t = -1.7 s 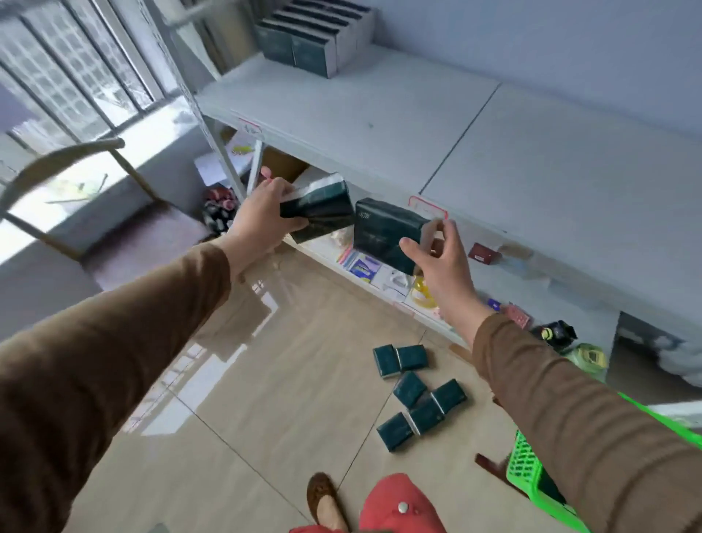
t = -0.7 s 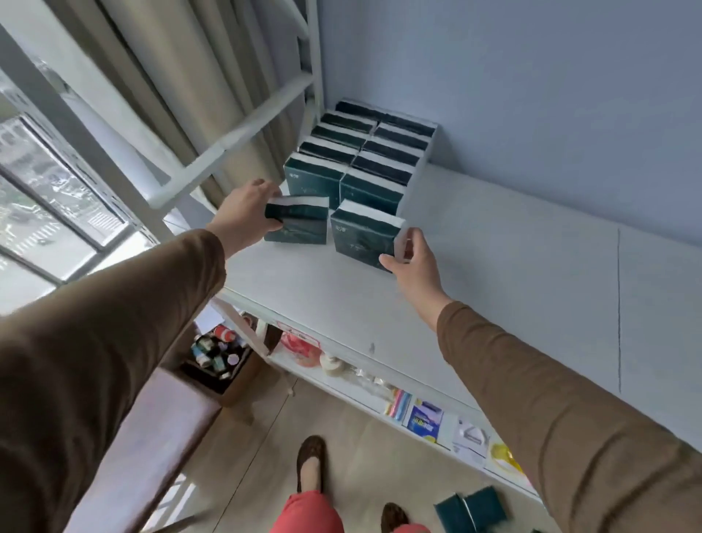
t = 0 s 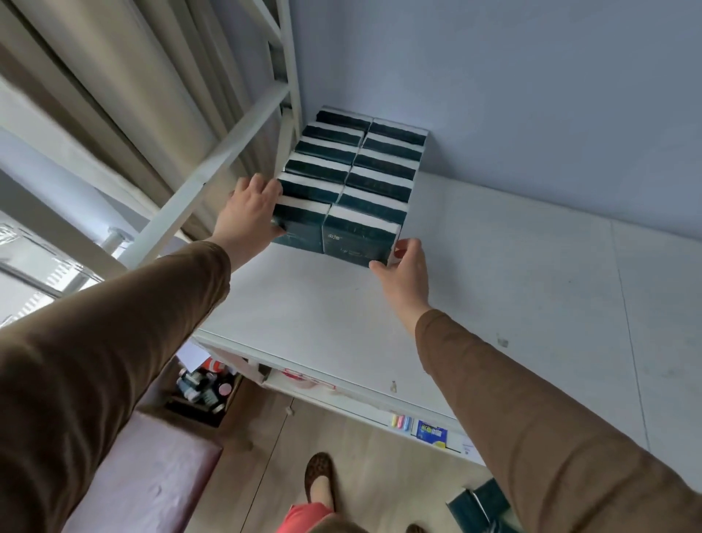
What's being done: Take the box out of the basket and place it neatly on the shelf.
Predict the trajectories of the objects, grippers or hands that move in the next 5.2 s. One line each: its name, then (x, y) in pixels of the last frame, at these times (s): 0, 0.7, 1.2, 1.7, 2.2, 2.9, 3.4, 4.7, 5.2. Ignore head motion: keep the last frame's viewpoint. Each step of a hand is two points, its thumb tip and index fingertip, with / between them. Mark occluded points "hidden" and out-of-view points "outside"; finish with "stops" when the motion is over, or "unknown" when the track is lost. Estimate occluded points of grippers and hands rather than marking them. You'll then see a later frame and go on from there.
dark green tissue pack: (299, 224) (275, 218) stops
dark green tissue pack: (360, 238) (376, 250) stops
dark green tissue pack: hidden hidden hidden outside outside outside outside (480, 207) (449, 164)
dark green tissue pack: hidden hidden hidden outside outside outside outside (574, 236) (513, 175)
left hand: (283, 233)/(277, 192) (472, 484)/(461, 437) outside outside outside outside outside (483, 221)/(477, 195) (434, 159)/(443, 132)
right hand: (373, 260)/(395, 250) (608, 487)/(607, 455) outside outside outside outside outside (597, 255)/(618, 230) (521, 186)/(541, 168)

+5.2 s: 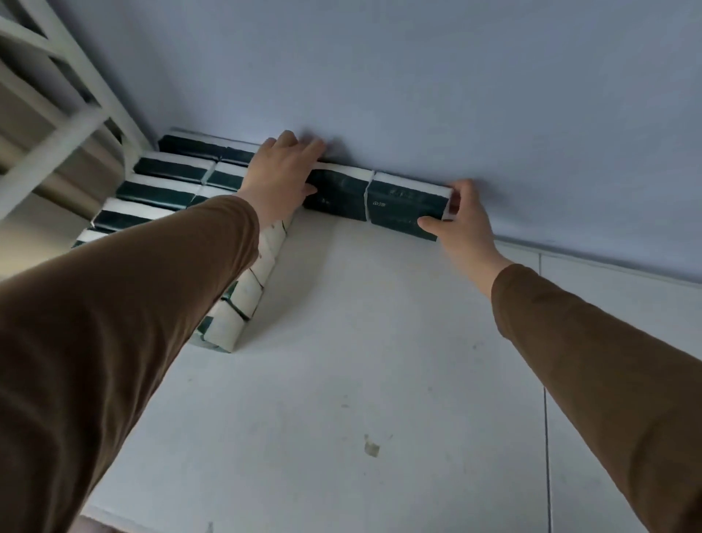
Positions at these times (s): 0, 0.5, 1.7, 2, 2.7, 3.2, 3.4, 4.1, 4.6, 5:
left hand: (309, 189)/(315, 155) (313, 204)/(309, 164) outside outside outside outside outside outside outside outside
right hand: (418, 220)/(441, 196) (419, 223)/(446, 209) outside outside outside outside outside outside outside outside

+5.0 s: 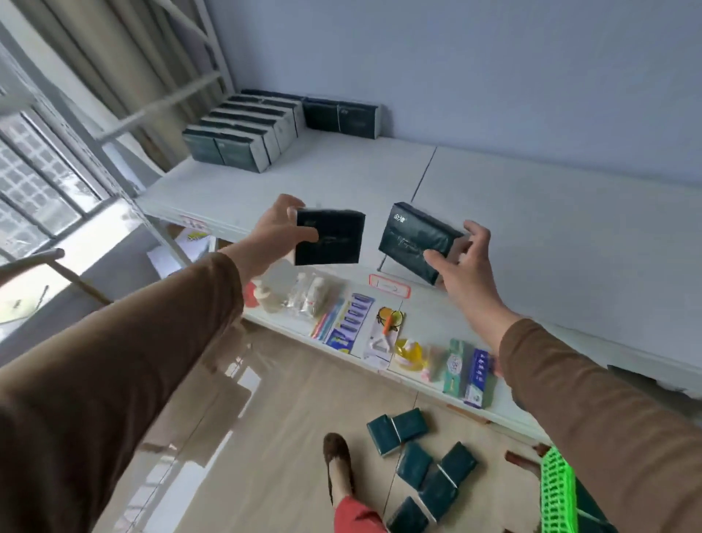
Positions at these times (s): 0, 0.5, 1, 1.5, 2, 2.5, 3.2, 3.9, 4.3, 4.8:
dark green tissue pack: (329, 236) (308, 138) (316, 122) stops
dark green tissue pack: (421, 242) (367, 147) (355, 127) stops
dark green tissue pack: outside outside outside outside outside outside outside outside outside (444, 402)
dark green tissue pack: outside outside outside outside outside outside outside outside outside (504, 375)
left hand: (317, 237)/(306, 211) (296, 138)/(294, 118) (303, 118)/(307, 101) (305, 123)/(304, 100) (330, 183)/(327, 168) (399, 351)/(400, 325) outside outside/(591, 520) outside/(619, 527) (422, 410)/(407, 374)
right hand: (426, 250)/(460, 225) (371, 155)/(387, 151) (362, 135)/(372, 130) (359, 140)/(377, 135) (389, 187)/(396, 171) (492, 366)/(491, 341) outside outside outside (513, 415)/(539, 386)

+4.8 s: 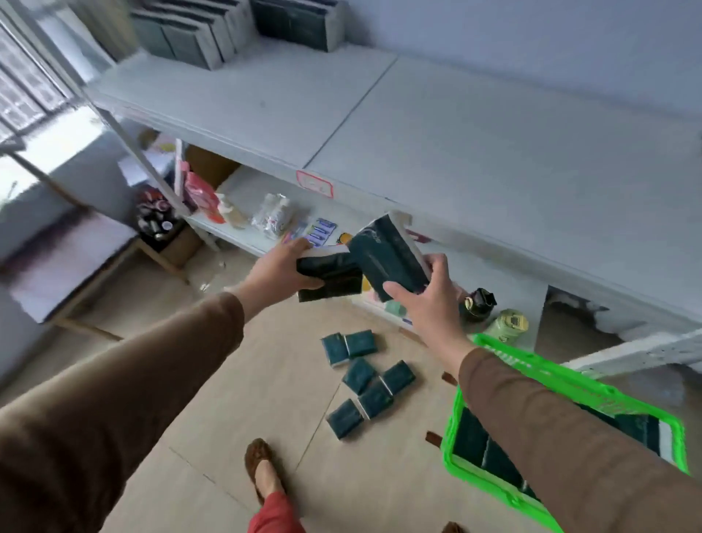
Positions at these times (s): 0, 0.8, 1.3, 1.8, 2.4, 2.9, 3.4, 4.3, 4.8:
dark green tissue pack: (330, 274) (234, 56) (272, 30) (272, 31) (268, 25) stops
dark green tissue pack: (389, 257) (298, 66) (308, 41) stops
dark green tissue pack: (489, 385) (489, 385) (489, 385) (489, 385) (489, 385) (489, 385) (489, 385) (491, 400) (510, 389)
dark green tissue pack: (524, 401) (524, 401) (524, 401) (524, 401) (524, 401) (524, 401) (524, 401) (523, 397) (553, 410)
left hand: (319, 286)/(313, 257) (217, 54)/(217, 28) (255, 28)/outside (259, 32)/(258, 0) (244, 140)/(246, 117) (342, 295)/(349, 271) (487, 444)/(491, 422) (480, 406)/(506, 367) (496, 391)/(503, 363)
right hand: (384, 286)/(414, 264) (293, 76)/(314, 72) (306, 49)/(321, 43) (307, 53)/(330, 42) (293, 156)/(304, 137) (412, 317)/(421, 300) (547, 479)/(555, 469) (512, 396)/(505, 414) (554, 418)/(553, 432)

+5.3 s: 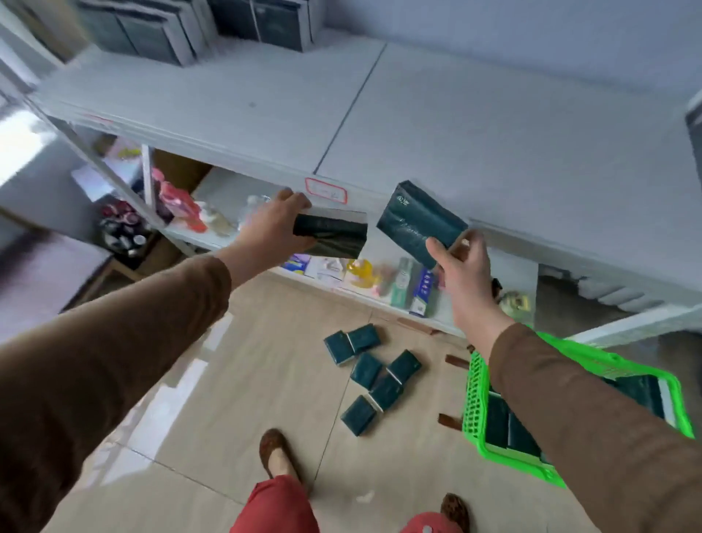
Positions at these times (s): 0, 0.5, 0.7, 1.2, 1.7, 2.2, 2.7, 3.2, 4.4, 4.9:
dark green tissue pack: (331, 234) (227, 101) (229, 66) (242, 41) (239, 37) (232, 26) stops
dark green tissue pack: (422, 224) (305, 98) (293, 62) (281, 40) stops
dark green tissue pack: hidden hidden hidden hidden hidden hidden hidden hidden (563, 404) (509, 336)
dark green tissue pack: hidden hidden hidden hidden hidden hidden hidden (588, 466) (559, 445) (563, 389)
left hand: (312, 242)/(306, 209) (194, 98)/(191, 66) (198, 56)/(196, 29) (214, 22)/outside (217, 27)/outside (235, 116)/(235, 90) (340, 273)/(345, 248) (484, 378)/(486, 353) (556, 403)/(588, 375) (508, 350)/(497, 322)
right hand: (429, 238)/(447, 243) (311, 114)/(326, 109) (300, 79)/(312, 71) (286, 54)/(299, 48) (286, 56)/(308, 47) (305, 138)/(312, 124) (416, 297)/(424, 282) (559, 401)/(562, 387) (552, 449)/(575, 445) (556, 396)/(570, 381)

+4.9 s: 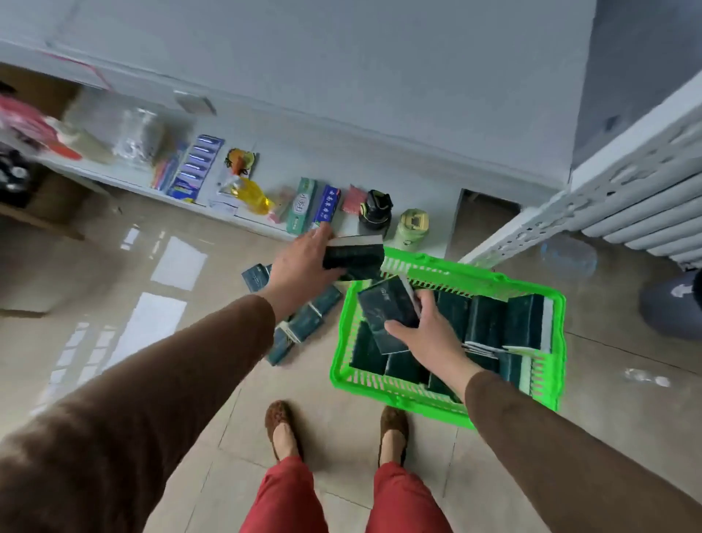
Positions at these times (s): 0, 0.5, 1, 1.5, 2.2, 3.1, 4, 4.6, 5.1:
dark green tissue pack: (354, 257) outside outside outside outside outside hidden hidden hidden
dark green tissue pack: (389, 313) outside outside outside outside outside hidden hidden hidden
dark green tissue pack: (485, 321) (485, 321) (485, 321) (485, 321) (485, 321) (485, 321) (485, 321) (490, 334) (431, 294)
dark green tissue pack: (479, 377) (479, 377) (479, 377) (479, 377) (479, 377) (479, 377) (479, 377) (459, 378) (456, 350)
left hand: (343, 273)/(332, 241) outside outside outside outside (83, 220)/(87, 185) (447, 333)/(459, 319) (478, 324)/(510, 304) (417, 303)/(420, 272)
right hand: (385, 321)/(408, 304) outside outside outside outside (184, 255)/(196, 234) (487, 394)/(499, 385) (446, 387)/(478, 386) (454, 368)/(480, 354)

